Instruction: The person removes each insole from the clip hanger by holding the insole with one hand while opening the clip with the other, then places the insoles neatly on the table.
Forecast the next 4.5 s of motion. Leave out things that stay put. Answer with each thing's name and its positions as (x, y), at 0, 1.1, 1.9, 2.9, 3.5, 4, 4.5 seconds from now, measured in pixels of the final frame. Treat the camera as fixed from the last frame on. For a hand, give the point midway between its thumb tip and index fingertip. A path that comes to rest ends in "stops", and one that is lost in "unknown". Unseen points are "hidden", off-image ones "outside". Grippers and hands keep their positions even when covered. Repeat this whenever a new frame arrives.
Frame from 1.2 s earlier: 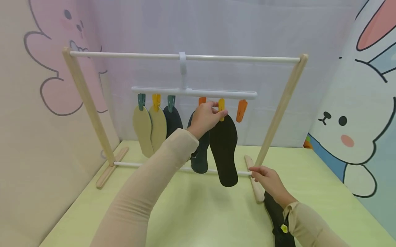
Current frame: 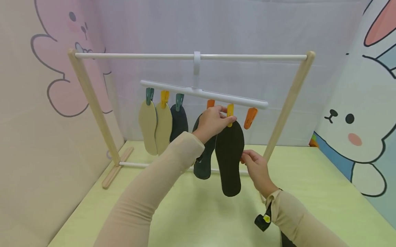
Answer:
left hand: (231, 116) (233, 115) (240, 109) stops
right hand: (240, 155) (229, 151) (232, 153) (233, 152) (233, 154) stops

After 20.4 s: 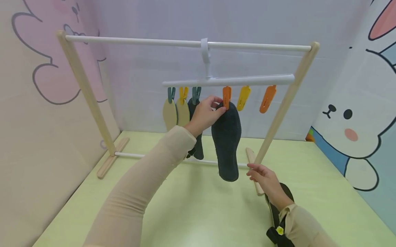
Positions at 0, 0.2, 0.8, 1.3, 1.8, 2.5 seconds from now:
dark navy insole: (227, 140) (227, 140) (227, 146) (225, 150) (222, 153) (226, 153)
left hand: (223, 105) (223, 106) (223, 107) (224, 103) (226, 94) (232, 94)
right hand: (248, 169) (241, 166) (227, 164) (218, 165) (218, 168) (222, 169)

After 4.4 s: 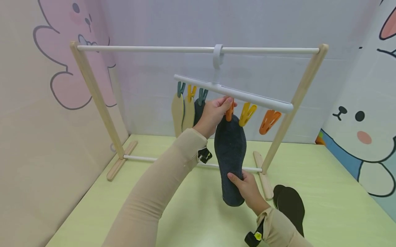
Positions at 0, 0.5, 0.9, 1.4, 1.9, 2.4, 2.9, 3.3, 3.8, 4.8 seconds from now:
dark navy insole: hidden (230, 157) (227, 158) (226, 159) (225, 159) (225, 160) (225, 161) (226, 164) (228, 166) (241, 175)

